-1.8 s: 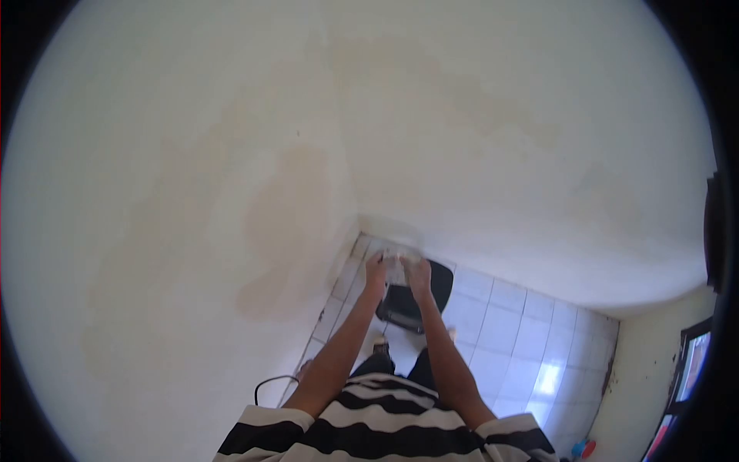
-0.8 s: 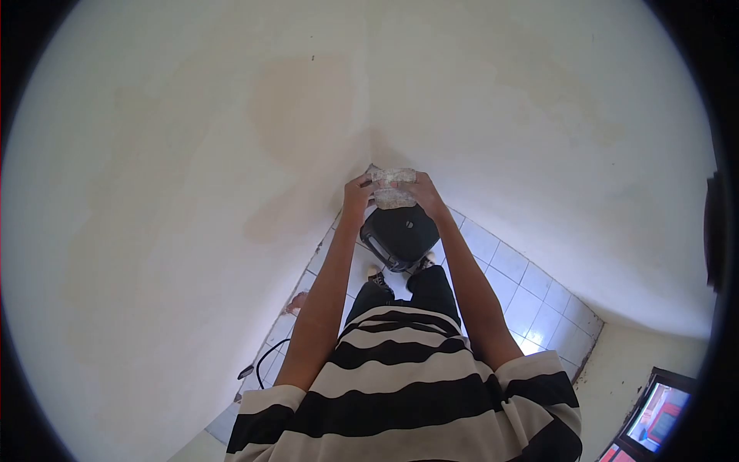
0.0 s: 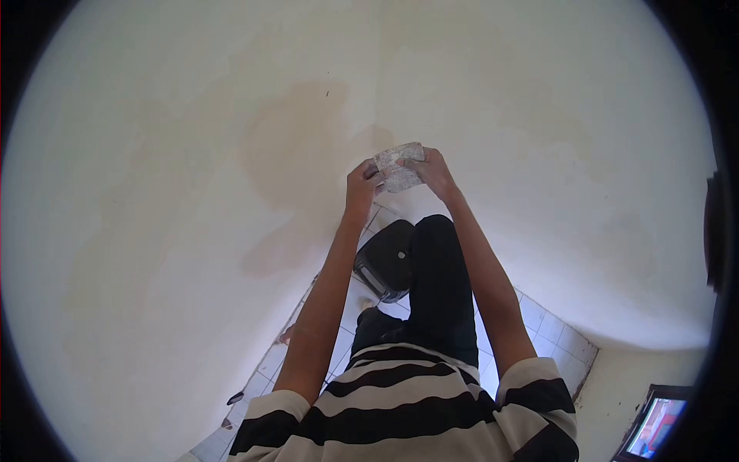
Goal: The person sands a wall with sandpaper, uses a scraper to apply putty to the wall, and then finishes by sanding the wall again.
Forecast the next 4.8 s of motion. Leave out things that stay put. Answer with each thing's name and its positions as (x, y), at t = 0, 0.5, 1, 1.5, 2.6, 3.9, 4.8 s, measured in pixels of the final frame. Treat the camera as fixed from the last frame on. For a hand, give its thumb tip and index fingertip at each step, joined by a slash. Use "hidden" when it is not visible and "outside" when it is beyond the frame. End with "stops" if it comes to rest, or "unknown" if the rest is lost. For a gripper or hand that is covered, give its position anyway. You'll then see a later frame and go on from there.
worn sandpaper sheet with blue print: (400, 166) (398, 169) (430, 131) outside outside outside hidden
left hand: (388, 172)/(385, 162) (384, 170)/(381, 166) (416, 125)/(402, 111) outside outside outside unknown
right hand: (401, 161)/(401, 158) (398, 165)/(396, 163) (436, 140)/(431, 128) (524, 5)/outside (559, 16)/outside (588, 5)/outside unknown

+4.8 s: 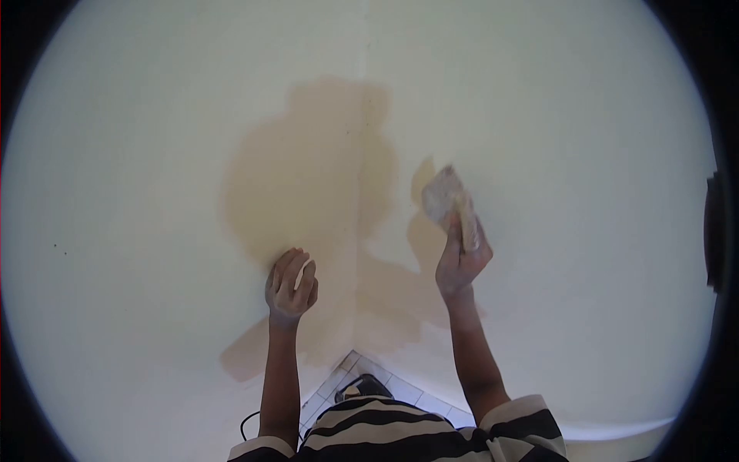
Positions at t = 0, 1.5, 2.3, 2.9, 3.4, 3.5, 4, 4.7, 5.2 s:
worn sandpaper sheet with blue print: (448, 202) (419, 223) (512, 181) (504, 171) (527, 172) (497, 191) (445, 218) (555, 152) (600, 142)
left hand: (305, 269)/(311, 265) (314, 261)/(321, 264) (318, 261)/(325, 265) (320, 257)/(327, 263) (330, 250)/(337, 256) (335, 249)/(342, 255) (342, 251)/(351, 249) stops
right hand: (456, 218)/(463, 196) (430, 245)/(405, 225) (479, 204)/(474, 171) (479, 191)/(475, 158) (498, 190)/(497, 159) (480, 209)/(471, 181) (450, 231)/(433, 206) (509, 179)/(498, 140) (562, 165)/(570, 120)

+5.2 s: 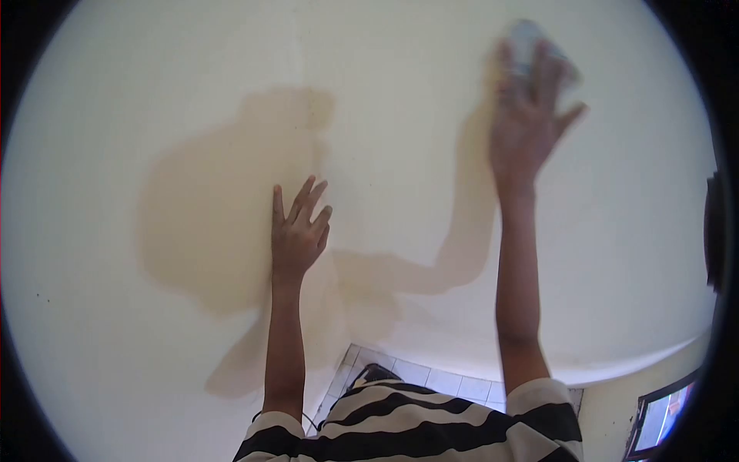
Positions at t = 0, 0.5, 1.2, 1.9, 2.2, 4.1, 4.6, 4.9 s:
worn sandpaper sheet with blue print: (537, 61) (441, 118) (389, 133) (403, 240) (570, 94) (354, 229) (366, 236) (453, 152)
right hand: (507, 89)/(504, 48) (442, 154)/(413, 119) (392, 165)/(378, 141) (415, 250)/(400, 230) (534, 123)/(543, 92) (361, 246)/(350, 234) (383, 252)/(364, 238) (448, 180)/(442, 152)

